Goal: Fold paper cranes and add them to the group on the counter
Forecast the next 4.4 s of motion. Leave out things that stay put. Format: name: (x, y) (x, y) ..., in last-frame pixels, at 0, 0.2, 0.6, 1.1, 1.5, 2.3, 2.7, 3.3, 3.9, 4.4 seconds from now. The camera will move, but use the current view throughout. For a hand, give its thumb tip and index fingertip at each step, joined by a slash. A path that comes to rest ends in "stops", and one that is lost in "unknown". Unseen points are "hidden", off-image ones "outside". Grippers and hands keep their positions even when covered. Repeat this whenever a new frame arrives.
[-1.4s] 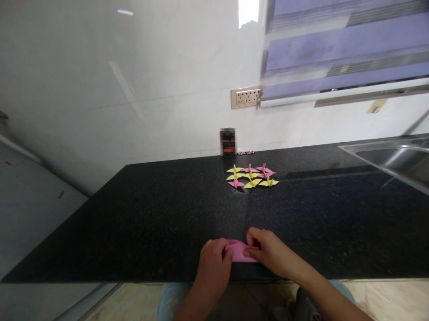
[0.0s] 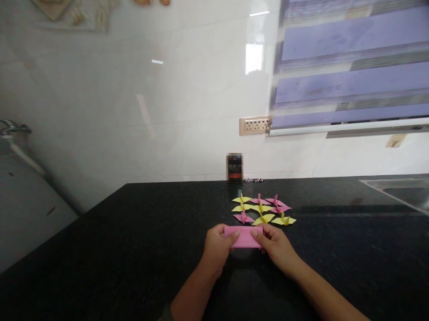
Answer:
pink origami paper sheet: (243, 237) (244, 238) (244, 238) (243, 238) (244, 253) (249, 259) (246, 245) (252, 241) (249, 250) (249, 251)
left hand: (241, 232)/(236, 234) (241, 233)/(236, 235) (241, 233)/(236, 235) (241, 233)/(237, 236) (244, 242)/(244, 244) (247, 246)/(245, 251) (243, 237)/(242, 241) (246, 239)/(244, 242) (245, 246)/(249, 250) (246, 245)/(248, 247)
right hand: (253, 231)/(257, 241) (253, 232)/(255, 240) (254, 232)/(254, 240) (254, 231)/(254, 240) (251, 240)/(253, 250) (252, 236)/(253, 241) (248, 242)/(246, 245) (257, 230)/(256, 235) (255, 246)/(251, 251) (256, 246)/(252, 250)

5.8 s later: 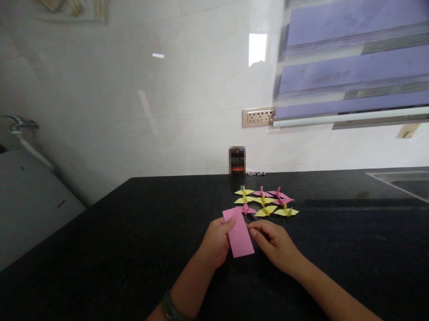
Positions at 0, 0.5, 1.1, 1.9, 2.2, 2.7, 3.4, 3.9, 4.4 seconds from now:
pink origami paper sheet: (239, 233) (239, 228) (243, 227) (245, 231) (247, 232) (251, 237) (246, 231) (246, 232) (242, 225)
left hand: (238, 217)/(245, 220) (241, 220)/(248, 218) (247, 226)/(249, 219) (249, 226)/(253, 225) (251, 228)/(253, 229) (251, 231)/(252, 236) (246, 226)/(247, 229) (244, 226)/(247, 230) (239, 220)/(240, 222)
right hand: (253, 232)/(248, 234) (249, 239)/(245, 244) (250, 230)/(255, 237) (254, 225)/(253, 229) (256, 226)/(255, 231) (255, 228)/(255, 233) (252, 228)/(251, 235) (251, 228)/(256, 239) (252, 229)/(260, 241)

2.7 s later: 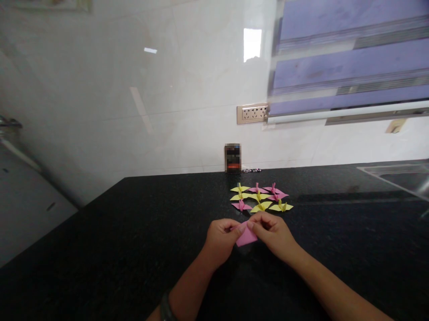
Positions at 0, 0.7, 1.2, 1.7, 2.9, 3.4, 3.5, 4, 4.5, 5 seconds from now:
pink origami paper sheet: (245, 234) (240, 227) (240, 228) (237, 222) (240, 219) (240, 218) (242, 215) (242, 216) (239, 225) (239, 217)
left hand: (246, 227)/(247, 232) (240, 222)/(241, 225) (239, 222)/(241, 226) (234, 217)/(235, 219) (251, 230)/(249, 221) (247, 226)/(247, 230) (244, 223)/(245, 229) (241, 220)/(241, 226) (232, 214)/(234, 219) (232, 213)/(238, 222)
right hand: (249, 224)/(250, 229) (246, 225)/(246, 232) (246, 224)/(251, 235) (247, 225)/(254, 237) (250, 223)/(250, 229) (249, 224)/(250, 231) (250, 222)/(252, 229) (248, 223)/(250, 228) (247, 226)/(250, 232) (249, 222)/(247, 228)

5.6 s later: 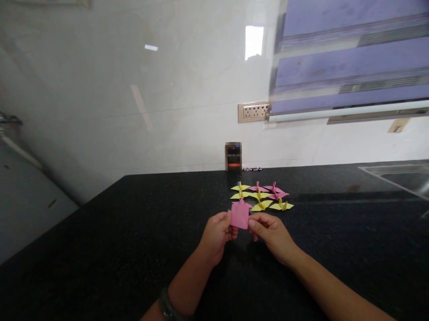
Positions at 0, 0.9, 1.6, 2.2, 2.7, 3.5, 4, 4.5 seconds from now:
pink origami paper sheet: (240, 216) (245, 220) (251, 219) (235, 214) (238, 217) stops
left hand: (232, 211)/(238, 220) (237, 216)/(239, 225) (254, 235)/(248, 210) (236, 215)/(238, 221) (238, 216)/(242, 219) (246, 221)/(249, 220) stops
right hand: (249, 222)/(245, 225) (247, 225)/(245, 222) (250, 220)/(247, 219) (251, 221)/(251, 219) (253, 229)/(244, 228) (251, 219)/(251, 222) stops

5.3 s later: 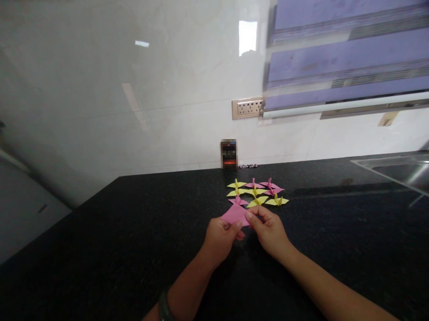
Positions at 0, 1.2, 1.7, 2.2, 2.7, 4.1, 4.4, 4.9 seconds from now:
pink origami paper sheet: (236, 215) (238, 212) (236, 214) (240, 214) (239, 226) (238, 212) (240, 213) (240, 215)
left hand: (244, 222)/(245, 235) (242, 221)/(244, 227) (244, 224)/(244, 230) (233, 213)/(234, 218) (229, 209)/(238, 219) (241, 218)/(244, 215) (243, 220)/(246, 217) (245, 222)/(247, 224)
right hand: (248, 214)/(247, 220) (243, 218)/(243, 225) (250, 212)/(248, 215) (246, 219)/(252, 230) (250, 221)/(240, 216) (248, 214)/(246, 217) (248, 214)/(246, 216) (246, 216)/(247, 209)

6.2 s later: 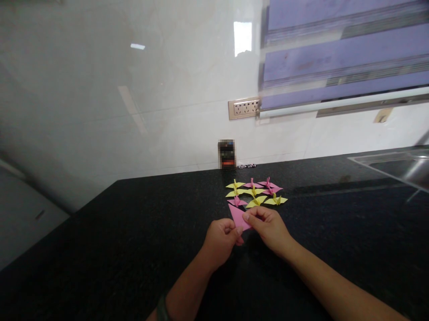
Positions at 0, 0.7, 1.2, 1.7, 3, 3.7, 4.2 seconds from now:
left hand: (245, 228)/(243, 237) (243, 223)/(243, 231) (241, 223)/(242, 233) (245, 226)/(248, 234) (241, 222)/(241, 218) (244, 226)/(245, 240) (238, 221)/(241, 225)
right hand: (246, 215)/(248, 223) (240, 224)/(239, 223) (242, 219)/(243, 224) (246, 215)/(244, 215) (261, 200)/(253, 204) (246, 214)/(247, 215) (244, 220)/(245, 221)

